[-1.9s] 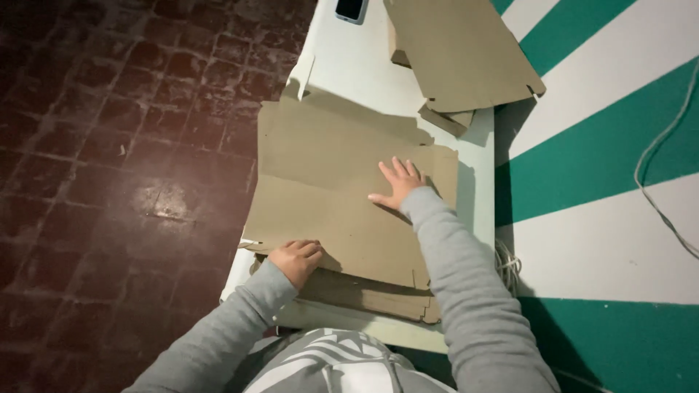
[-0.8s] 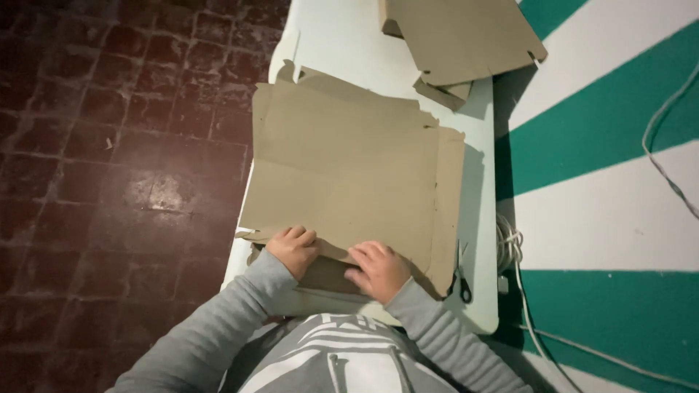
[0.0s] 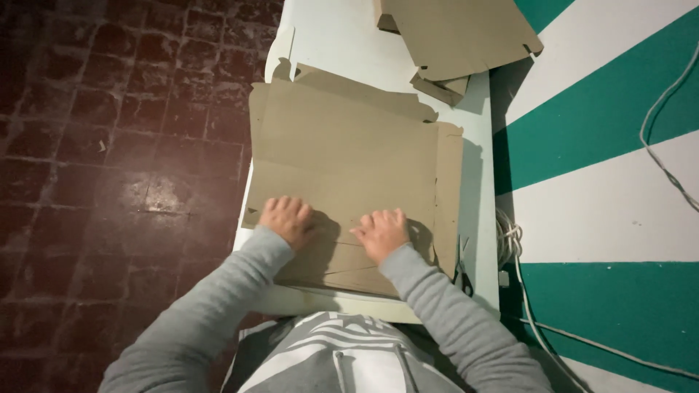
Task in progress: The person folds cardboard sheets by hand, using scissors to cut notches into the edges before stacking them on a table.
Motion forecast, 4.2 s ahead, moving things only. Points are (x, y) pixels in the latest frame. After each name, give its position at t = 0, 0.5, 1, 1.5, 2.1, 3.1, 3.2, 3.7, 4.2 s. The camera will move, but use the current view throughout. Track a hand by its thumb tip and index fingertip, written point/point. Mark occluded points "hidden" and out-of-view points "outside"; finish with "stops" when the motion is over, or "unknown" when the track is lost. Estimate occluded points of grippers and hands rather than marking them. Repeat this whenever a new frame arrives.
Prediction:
brown cardboard box blank with flaps: (343, 162) (347, 163) (336, 151) (332, 147) (332, 144) (326, 145) (326, 146) (380, 163) (388, 173)
left hand: (318, 230)/(305, 212) (265, 218)/(262, 206) (354, 232)/(348, 218) (351, 226)/(346, 217) (347, 222)/(341, 214) (343, 225)/(337, 219) (343, 227)/(337, 219) (340, 228)/(351, 221) (321, 218)/(325, 211)
right hand: (353, 232)/(366, 226) (406, 234)/(406, 228) (416, 244)/(414, 225) (409, 245)/(412, 237) (405, 272)/(412, 268) (406, 229)/(415, 228) (414, 230)/(419, 221) (442, 235)/(432, 218) (369, 241)/(366, 221)

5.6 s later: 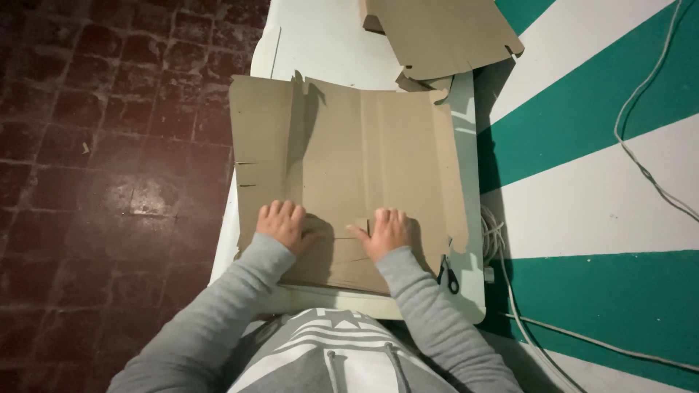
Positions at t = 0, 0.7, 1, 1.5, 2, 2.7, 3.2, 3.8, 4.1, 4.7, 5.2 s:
brown cardboard box blank with flaps: (369, 164) (369, 159) (354, 160) (352, 159) (354, 160) (340, 155) (334, 148) (338, 148) (335, 145) (337, 145) (359, 185)
left hand: (315, 235)/(300, 215) (338, 213)/(333, 213) (318, 221)/(312, 220) (348, 241)/(341, 216) (350, 235)/(349, 212) (342, 243)/(339, 234) (352, 233)/(346, 215) (357, 220)/(346, 216) (354, 222)/(344, 218) (355, 223)/(345, 218) (347, 243)/(327, 240)
right hand: (349, 229)/(378, 216) (373, 255)/(377, 220) (366, 255)/(364, 231) (356, 239)/(371, 231) (377, 244)/(395, 234) (385, 253)/(391, 243) (371, 237)/(396, 227) (414, 261)/(408, 238) (401, 250)/(409, 248) (402, 240)/(413, 230) (455, 198)/(449, 207)

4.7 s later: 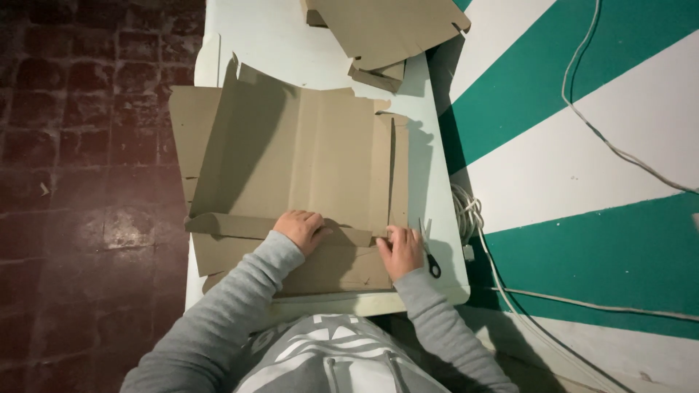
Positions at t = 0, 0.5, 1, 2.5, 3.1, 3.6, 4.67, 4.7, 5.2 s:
brown cardboard box blank with flaps: (299, 156) (327, 193) (372, 160) (338, 187) (332, 185) (336, 184) (336, 178) (335, 178) (320, 169)
black-handled scissors: (427, 253) (427, 253) (427, 253) (427, 253) (427, 253) (427, 253) (427, 253) (427, 253) (410, 249)
left hand: (328, 232)/(318, 228) (320, 254)/(300, 253) (344, 278)/(342, 232) (282, 279)/(283, 252) (246, 255)/(243, 226) (289, 260)/(284, 239) (324, 244)/(331, 248) (325, 244)/(333, 249) (314, 261)/(322, 252)
right hand: (378, 241)/(388, 229) (424, 192)/(420, 201) (432, 220)/(422, 220) (330, 267)/(321, 242) (331, 260)/(322, 239) (326, 256)/(317, 239) (371, 261)/(371, 250) (376, 261)/(380, 251) (409, 268)/(426, 262)

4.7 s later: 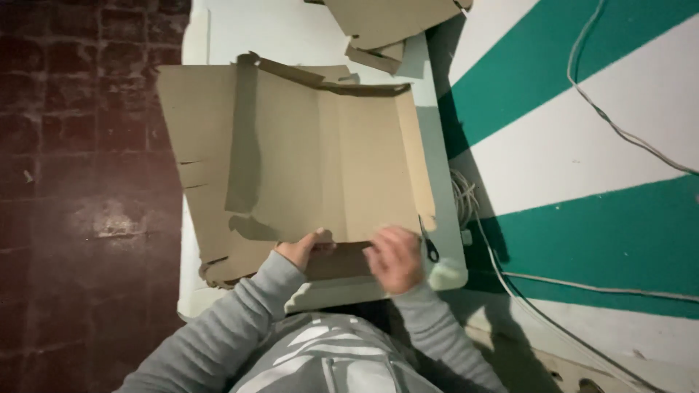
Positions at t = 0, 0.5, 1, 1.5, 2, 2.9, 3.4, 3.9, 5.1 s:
brown cardboard box blank with flaps: (328, 164) (312, 155) (325, 173) (328, 176) stops
black-handled scissors: (425, 240) (404, 236) (414, 249) (407, 270) (416, 278) (374, 273) (371, 275) (373, 276) (373, 281)
left hand: (317, 231)/(327, 236) (307, 248)/(315, 239) (328, 248)/(336, 253) (335, 250)/(348, 250) (337, 250)/(346, 249) (342, 260)/(352, 258) (341, 256)/(352, 256) (345, 265)/(352, 262) (331, 249)/(340, 257)
right hand: (370, 247)/(374, 238) (403, 255)/(420, 248) (413, 261)/(425, 255) (414, 287)/(424, 276) (421, 303)/(428, 298) (379, 288)/(373, 301) (375, 291)/(373, 304) (377, 293)/(378, 305) (378, 301)/(375, 311)

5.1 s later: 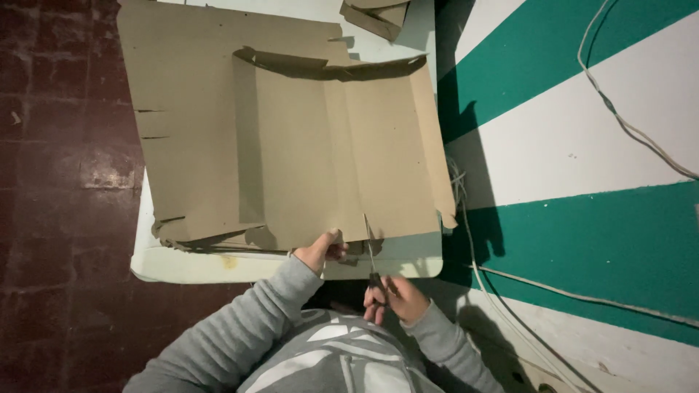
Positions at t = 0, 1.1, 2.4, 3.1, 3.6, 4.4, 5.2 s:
brown cardboard box blank with flaps: (341, 156) (347, 158) (345, 159) (295, 134) (302, 137) (336, 145) (338, 140)
black-handled scissors: (374, 267) (355, 266) (356, 268) (420, 243) (439, 230) stops
left hand: (333, 233)/(341, 241) (339, 234)/(346, 249) (340, 234)/(346, 250) (255, 197)/(256, 206) (195, 182)/(201, 163) (263, 209)/(267, 201) (272, 199)/(257, 176)
right hand: (378, 288)/(374, 297) (359, 281)/(353, 289) (356, 284)/(358, 295) (413, 251)/(424, 256) (399, 225)/(407, 224) (307, 214)/(305, 198) (328, 198)/(357, 191)

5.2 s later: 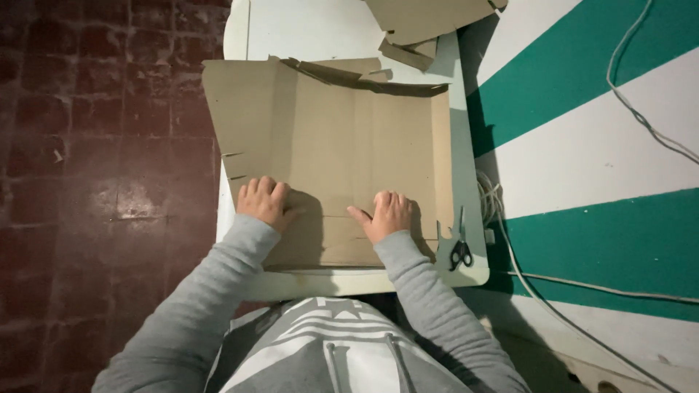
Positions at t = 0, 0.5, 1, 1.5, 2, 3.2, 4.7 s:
brown cardboard box blank with flaps: (358, 153) (360, 148) (357, 153) (356, 153) (356, 151) (330, 143) (324, 146)
left hand: (296, 211)/(282, 190) (324, 207)/(320, 203) (311, 229)/(319, 220) (311, 226)/(311, 222) (310, 222)/(315, 217) (360, 221)/(357, 212) (363, 229)/(365, 213)
right hand: (351, 209)/(379, 202) (364, 240)/(374, 209) (365, 230)/(361, 216) (351, 213)/(370, 201) (372, 212)/(384, 202) (385, 228)/(393, 221) (398, 257)/(399, 254)

